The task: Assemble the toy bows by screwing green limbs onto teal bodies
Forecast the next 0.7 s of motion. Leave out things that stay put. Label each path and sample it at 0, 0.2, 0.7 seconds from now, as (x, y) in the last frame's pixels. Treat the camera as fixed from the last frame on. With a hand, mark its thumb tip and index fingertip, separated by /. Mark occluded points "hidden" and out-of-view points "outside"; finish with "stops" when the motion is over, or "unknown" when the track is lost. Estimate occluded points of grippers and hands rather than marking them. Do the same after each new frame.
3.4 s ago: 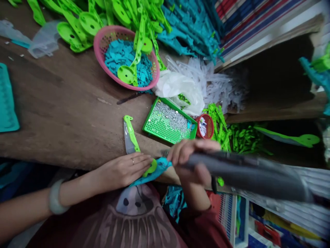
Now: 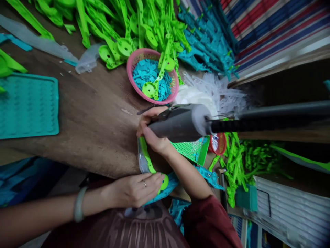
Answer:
grey electric screwdriver: (178, 124) (192, 124) (266, 179)
teal toy bow body with green limb: (172, 181) (174, 184) (177, 174)
left hand: (155, 191)/(163, 183) (153, 188)/(162, 183) (169, 183)/(173, 169)
right hand: (132, 127)/(139, 120) (161, 127)/(162, 110) (250, 170)/(253, 169)

